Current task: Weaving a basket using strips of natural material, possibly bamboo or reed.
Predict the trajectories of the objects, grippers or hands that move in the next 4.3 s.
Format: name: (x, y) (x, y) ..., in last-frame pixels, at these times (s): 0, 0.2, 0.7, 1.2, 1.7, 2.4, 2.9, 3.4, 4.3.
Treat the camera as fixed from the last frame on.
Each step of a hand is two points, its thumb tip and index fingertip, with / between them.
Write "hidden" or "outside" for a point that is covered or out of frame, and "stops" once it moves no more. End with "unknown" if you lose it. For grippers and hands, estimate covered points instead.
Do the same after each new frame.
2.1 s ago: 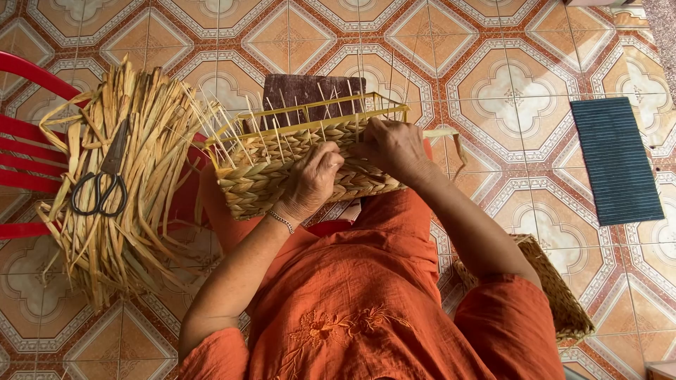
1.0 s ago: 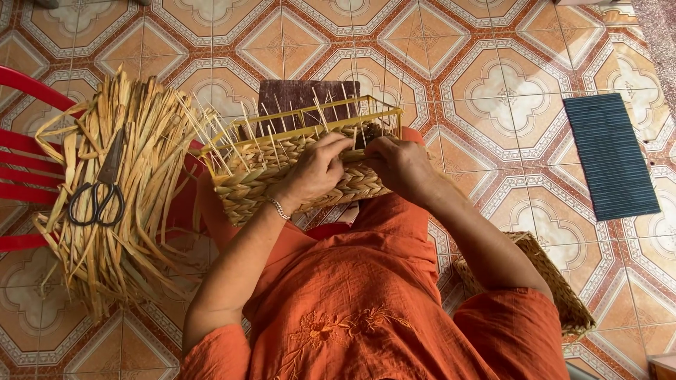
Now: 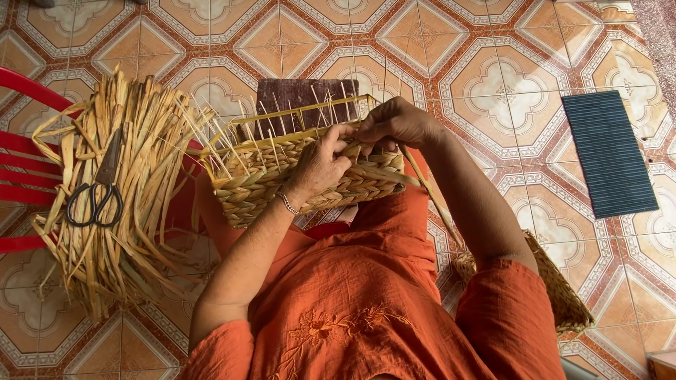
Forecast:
long dried reed weaving strands: (407, 164) (396, 175) (365, 168) (426, 163) (443, 178) (436, 143) (460, 145) (418, 179) (457, 133)
left hand: (347, 159)/(349, 131) (343, 158)/(345, 137) (341, 155)/(347, 147) (343, 168)/(342, 168) (348, 139)/(344, 115) (358, 166)/(369, 143) (359, 158)/(355, 151) (353, 139)/(350, 132) (355, 148)/(371, 141)
right hand: (363, 135)/(361, 136) (361, 140)/(359, 137) (374, 141)/(373, 145) (354, 146)/(369, 144) (375, 152)/(386, 155) (366, 145)/(364, 137) (368, 151)/(386, 141) (381, 141)/(394, 140) (368, 137)/(372, 135)

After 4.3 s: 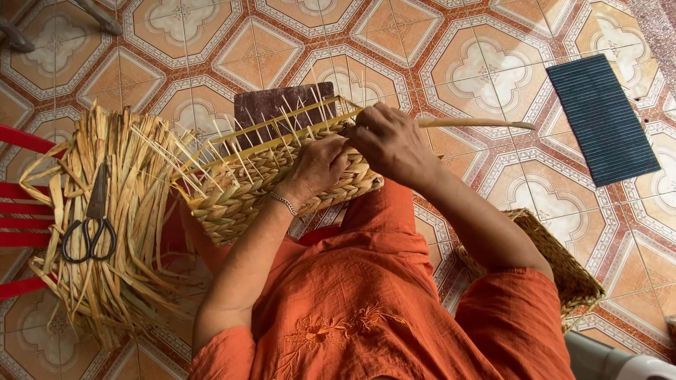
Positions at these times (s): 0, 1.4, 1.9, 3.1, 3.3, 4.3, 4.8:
partly woven basket with yellow wire frame: (277, 171) (273, 174) (274, 169) (281, 166) (277, 163) (284, 145) (270, 150)
large black scissors: (95, 220) (95, 220) (95, 220) (95, 220) (95, 220) (117, 197) (100, 196)
long dried reed weaving strands: (438, 123) (364, 155) (377, 139) (333, 119) (323, 116) (360, 98) (341, 127)
left hand: (340, 148)/(355, 140) (344, 139)/(338, 114) (374, 150)/(370, 133) (359, 162)/(365, 151) (219, 172)/(223, 169) (121, 226)/(93, 226) (92, 220)/(96, 219)
right hand: (347, 138)/(352, 135) (375, 142)/(385, 126) (398, 140)/(404, 134) (390, 125)/(398, 120) (395, 121)/(389, 113) (448, 91)/(440, 96) (444, 100)/(456, 91)

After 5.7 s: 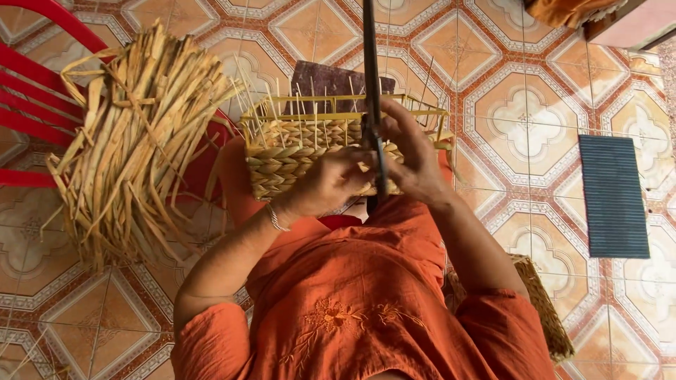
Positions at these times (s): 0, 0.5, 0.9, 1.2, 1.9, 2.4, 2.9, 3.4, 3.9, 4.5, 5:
partly woven basket with yellow wire frame: (343, 148) (345, 143) (345, 150) (346, 150) (342, 150) (337, 149) (336, 156) (339, 145) (330, 151) (319, 141) (322, 141)
large black scissors: (373, 121) (419, 190) (413, 195) (412, 192) (407, 200) (453, 156) (251, 121) (117, 125) (122, 138) stops
long dried reed weaving strands: (446, 148) (446, 148) (446, 148) (446, 148) (446, 148) (446, 148) (446, 148) (446, 148) (446, 148) (441, 145) (433, 140)
left hand: (369, 177)/(378, 166) (338, 146)/(332, 154) (350, 141)/(346, 151) (351, 142)/(346, 152) (346, 150)/(342, 157) (347, 149)/(334, 151) (246, 128)/(263, 122) (111, 121)/(116, 119) (118, 117)/(95, 100) (400, 135)/(397, 143) (408, 138)/(402, 147)
right hand: (364, 159)/(375, 102) (432, 211)/(430, 186) (429, 217)/(420, 191) (438, 209)/(413, 187) (415, 217)/(407, 186) (448, 181)/(458, 149) (280, 166)/(270, 127) (436, 120)/(435, 121) (442, 135)/(432, 129) (425, 135)/(428, 132) (426, 153)/(429, 147)

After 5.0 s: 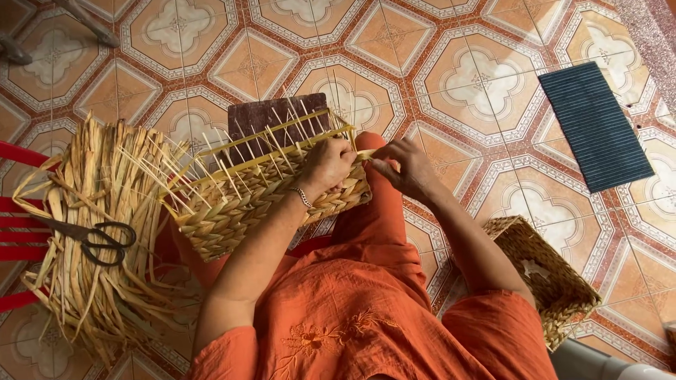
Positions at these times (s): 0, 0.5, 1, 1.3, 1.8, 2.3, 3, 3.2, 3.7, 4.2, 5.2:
partly woven basket with yellow wire frame: (267, 186) (267, 187) (257, 174) (279, 145) (281, 175) (281, 179) (280, 179) (275, 179) (279, 176) stops
long dried reed weaving strands: (365, 156) (368, 152) (347, 132) (291, 163) (294, 230) (277, 237) (277, 232) (263, 236) (272, 231) (273, 228) (263, 210)
left hand: (353, 154)/(351, 164) (360, 151)/(351, 164) (296, 124)/(289, 141) (196, 153)/(196, 170) (222, 209)/(222, 211) (240, 205)/(241, 191) (247, 209)/(247, 197) (247, 222)/(238, 220) (250, 199)/(228, 177) (260, 205)/(262, 205) (259, 217)/(254, 218)
right hand: (371, 166)/(374, 158) (367, 146)/(363, 140) (382, 122)/(372, 128) (377, 124)/(361, 122) (369, 195)/(361, 180) (304, 216)/(297, 209) (307, 184)/(320, 185) (284, 199)/(296, 190) (299, 220)/(304, 214) (305, 252)/(302, 231) (295, 195)/(313, 188)

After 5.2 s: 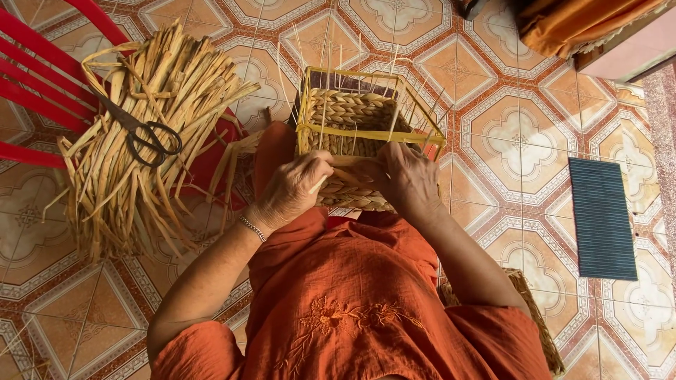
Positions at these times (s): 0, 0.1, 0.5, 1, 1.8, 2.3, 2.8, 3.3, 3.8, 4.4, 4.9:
partly woven basket with yellow wire frame: (364, 139) (365, 139) (365, 137) (366, 138) (345, 135) (323, 128) (325, 113) (293, 113) (311, 136) (311, 136) (345, 128)
long dried reed weaving strands: (354, 161) (353, 161) (356, 174) (366, 173) (362, 171) (358, 174) (362, 174) (346, 170) (370, 194) stops
short dried reed strip: hidden hidden hidden hidden hidden hidden (173, 102) (174, 74) (242, 119) (358, 165) (370, 162)
left hand: (325, 171)/(326, 169) (324, 167)/(324, 165) (335, 154)/(331, 125) (341, 176)/(357, 154) (342, 156)/(336, 165) (203, 87)/(205, 88) (171, 111)/(171, 115) (167, 73)/(183, 52) (198, 110)/(206, 89) (312, 190)/(323, 174) (331, 166)/(333, 157)
right hand: (365, 164)/(386, 163) (365, 165)/(387, 162) (368, 198)/(375, 182) (376, 176)/(386, 173) (370, 163)/(383, 170) (367, 168)/(385, 169) (369, 169)/(384, 164) (341, 143)/(342, 131) (269, 126)/(260, 85) (489, 109)/(482, 97) (397, 173)/(403, 162)

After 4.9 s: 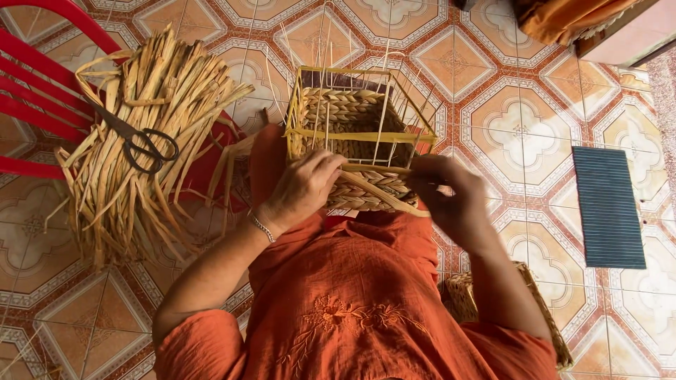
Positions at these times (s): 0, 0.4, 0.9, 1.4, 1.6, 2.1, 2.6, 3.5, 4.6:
partly woven basket with yellow wire frame: (355, 137) (357, 134) (356, 133) (355, 141) (354, 139) (354, 137) (360, 126) (361, 119) (362, 113)
long dried reed weaving strands: (386, 195) (350, 176) (361, 186) (376, 199) (411, 206) (367, 205) (344, 160) (340, 169) (353, 138)
short dried reed strip: (380, 169) (423, 179) (403, 166) (408, 177) (408, 176) (416, 182) (422, 178) (429, 174) (430, 164)
left hand: (341, 173)/(343, 164) (335, 182)/(332, 181) (342, 162)/(342, 162) (342, 161)/(342, 159) (341, 157)/(345, 153) (346, 164)/(343, 167) (296, 119)/(296, 119) (351, 165)/(353, 169) (361, 139)/(329, 135)
right hand: (409, 180)/(414, 169) (342, 171)/(349, 165) (381, 172)/(379, 165) (394, 223)/(391, 219) (454, 233)/(459, 232) (366, 201)/(370, 189) (342, 204)/(349, 168) (356, 183)/(354, 159) (344, 192)/(351, 155)

